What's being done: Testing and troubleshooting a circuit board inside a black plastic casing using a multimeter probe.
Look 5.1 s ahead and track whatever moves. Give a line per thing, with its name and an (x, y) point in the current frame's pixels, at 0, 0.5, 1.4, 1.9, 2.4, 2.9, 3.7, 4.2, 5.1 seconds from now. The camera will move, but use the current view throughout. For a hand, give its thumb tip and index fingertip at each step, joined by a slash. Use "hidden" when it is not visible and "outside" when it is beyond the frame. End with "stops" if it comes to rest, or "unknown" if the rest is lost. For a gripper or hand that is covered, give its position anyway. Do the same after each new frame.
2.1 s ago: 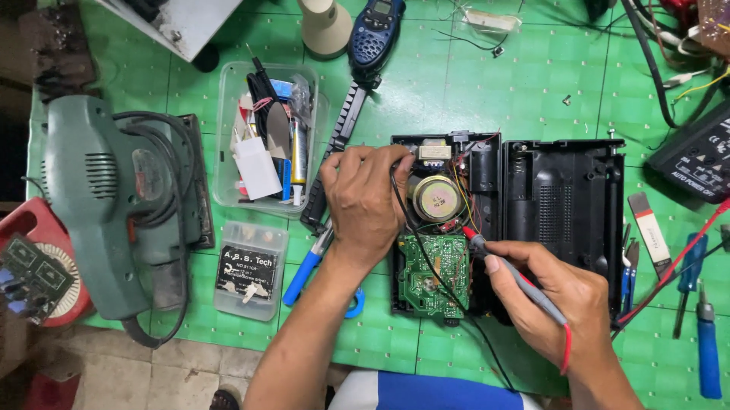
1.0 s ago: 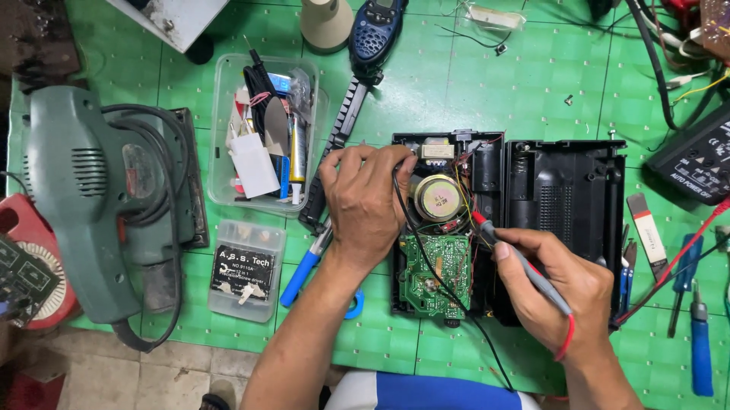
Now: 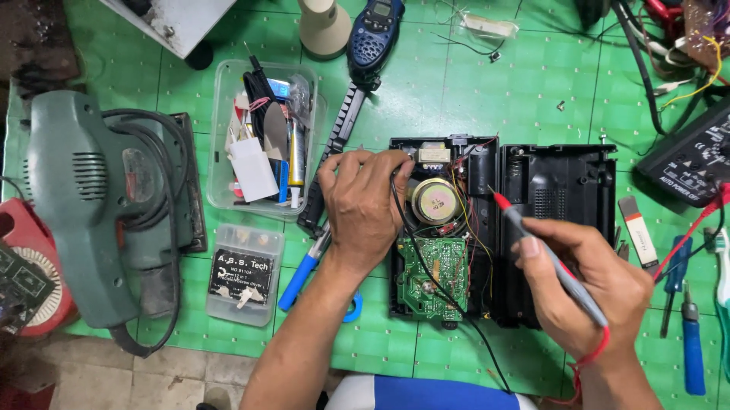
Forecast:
red and grey multimeter probe: (550, 257) (520, 197) (522, 189) (520, 189) stops
right hand: (532, 239)/(535, 220) (498, 184)/(494, 173) (499, 173)/(492, 168) stops

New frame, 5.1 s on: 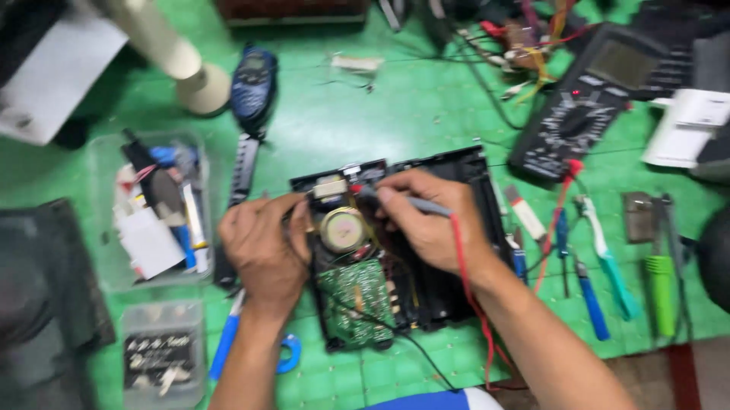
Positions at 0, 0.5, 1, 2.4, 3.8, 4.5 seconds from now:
red and grey multimeter probe: (401, 200) (401, 201) (401, 201) (404, 200) (488, 276) (505, 310)
black multimeter probe: (287, 214) (287, 216) (287, 217) (293, 217) (278, 276) (292, 382)
left hand: (303, 205)/(302, 202) (300, 204)/(297, 200) (301, 204)/(297, 200) (302, 206)/(303, 205) (283, 277)/(287, 263) (278, 397)/(293, 369)
right hand: (384, 194)/(376, 188) (383, 195)/(379, 197) (384, 194)/(378, 197) (383, 194)/(374, 191) (469, 266)/(465, 249) (473, 304)/(485, 283)

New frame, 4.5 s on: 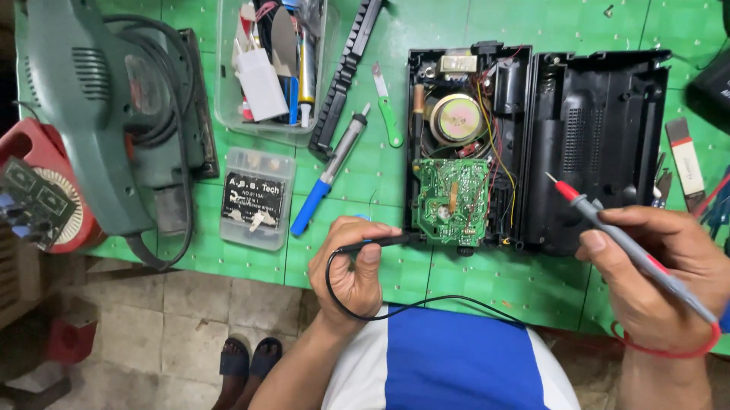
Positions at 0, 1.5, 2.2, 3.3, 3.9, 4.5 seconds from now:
red and grey multimeter probe: (633, 248) (515, 257) (506, 257) (520, 235) (514, 226) (544, 245)
black multimeter probe: (382, 241) (428, 233) (428, 236) (425, 235) (426, 233) (422, 238)
left hand: (369, 247)/(382, 233) (440, 228)/(438, 218) (439, 228)/(438, 221) (437, 227)/(436, 220) (432, 225)/(436, 219) (431, 232)/(431, 225)
right hand: (590, 234)/(615, 215) (489, 240)/(488, 233) (481, 240)/(481, 234) (490, 221)/(487, 229) (488, 217)/(487, 227) (510, 232)/(507, 222)

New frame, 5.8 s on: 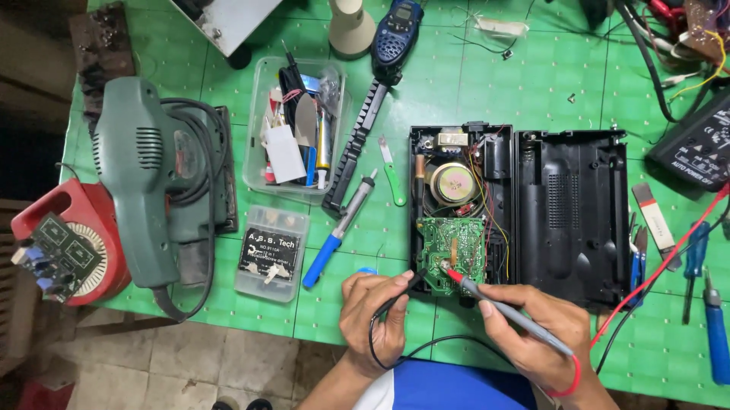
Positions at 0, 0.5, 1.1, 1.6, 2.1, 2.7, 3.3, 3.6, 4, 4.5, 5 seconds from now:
red and grey multimeter probe: (509, 312) (508, 312) (508, 309) (510, 310) (509, 309) (517, 311) (526, 319) (526, 320) (525, 321) (525, 321) (520, 330)
right hand: (483, 302)/(483, 289) (484, 302)/(482, 288) (484, 301)/(484, 289) (486, 299)/(484, 287) (484, 298)/(483, 286) (492, 297)/(492, 287) (500, 305)/(499, 296) (499, 307)/(497, 299) (499, 307)/(498, 300) (498, 306)/(498, 300) (492, 315)/(495, 311)

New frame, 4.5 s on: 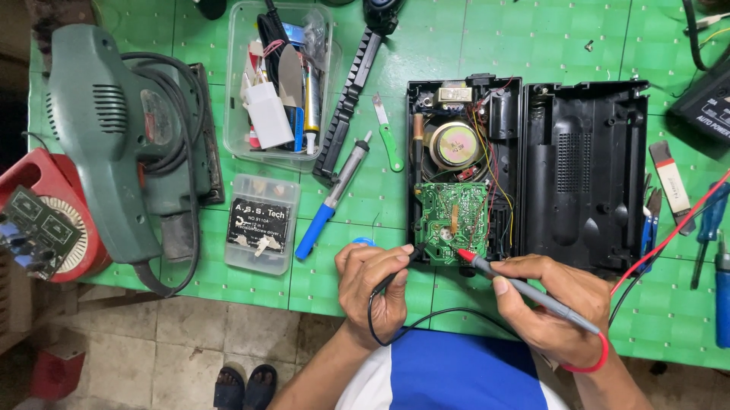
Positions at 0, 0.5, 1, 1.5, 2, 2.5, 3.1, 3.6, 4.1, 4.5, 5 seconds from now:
red and grey multimeter probe: (528, 290) (522, 301) (523, 301) (523, 299) (524, 298) (524, 297) (528, 299) (651, 302) outside outside outside
black digital multimeter: (707, 106) (707, 106) (707, 106) (707, 106) (707, 106) (707, 106) (707, 106) (707, 106) (707, 106) outside outside
left hand: (404, 272)/(404, 260) (404, 272)/(404, 260) (403, 271)/(405, 260) (403, 272)/(405, 261) (403, 271)/(405, 261) (403, 270)/(405, 260) (404, 271)/(408, 263) (403, 269)/(401, 258) (393, 265)/(390, 256) stops
right hand: (500, 276)/(500, 269) (493, 285)/(497, 281) (495, 283)/(498, 282) (494, 284)/(499, 283) (495, 283)/(499, 279) (495, 282)/(500, 279) (497, 287)/(495, 274) (657, 292)/(609, 267) outside outside outside

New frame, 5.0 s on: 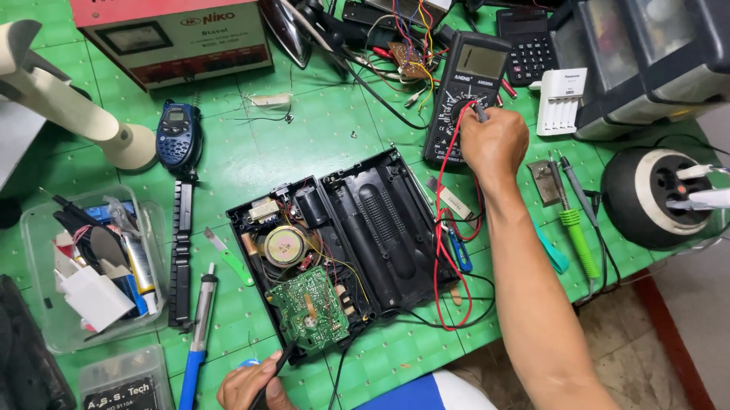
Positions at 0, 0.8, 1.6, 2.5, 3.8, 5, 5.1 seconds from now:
red and grey multimeter probe: (480, 112) (483, 110) (480, 103) hidden (397, 344) (391, 352) (390, 351)
black multimeter probe: (275, 372) (274, 374) (274, 376) (268, 383) (267, 389) (275, 388) (276, 387)
black digital multimeter: (467, 102) (467, 106) (468, 109) (418, 159) stops
right hand: (470, 113)/(485, 141) (466, 112)/(458, 129) (465, 104)/(453, 124) unknown

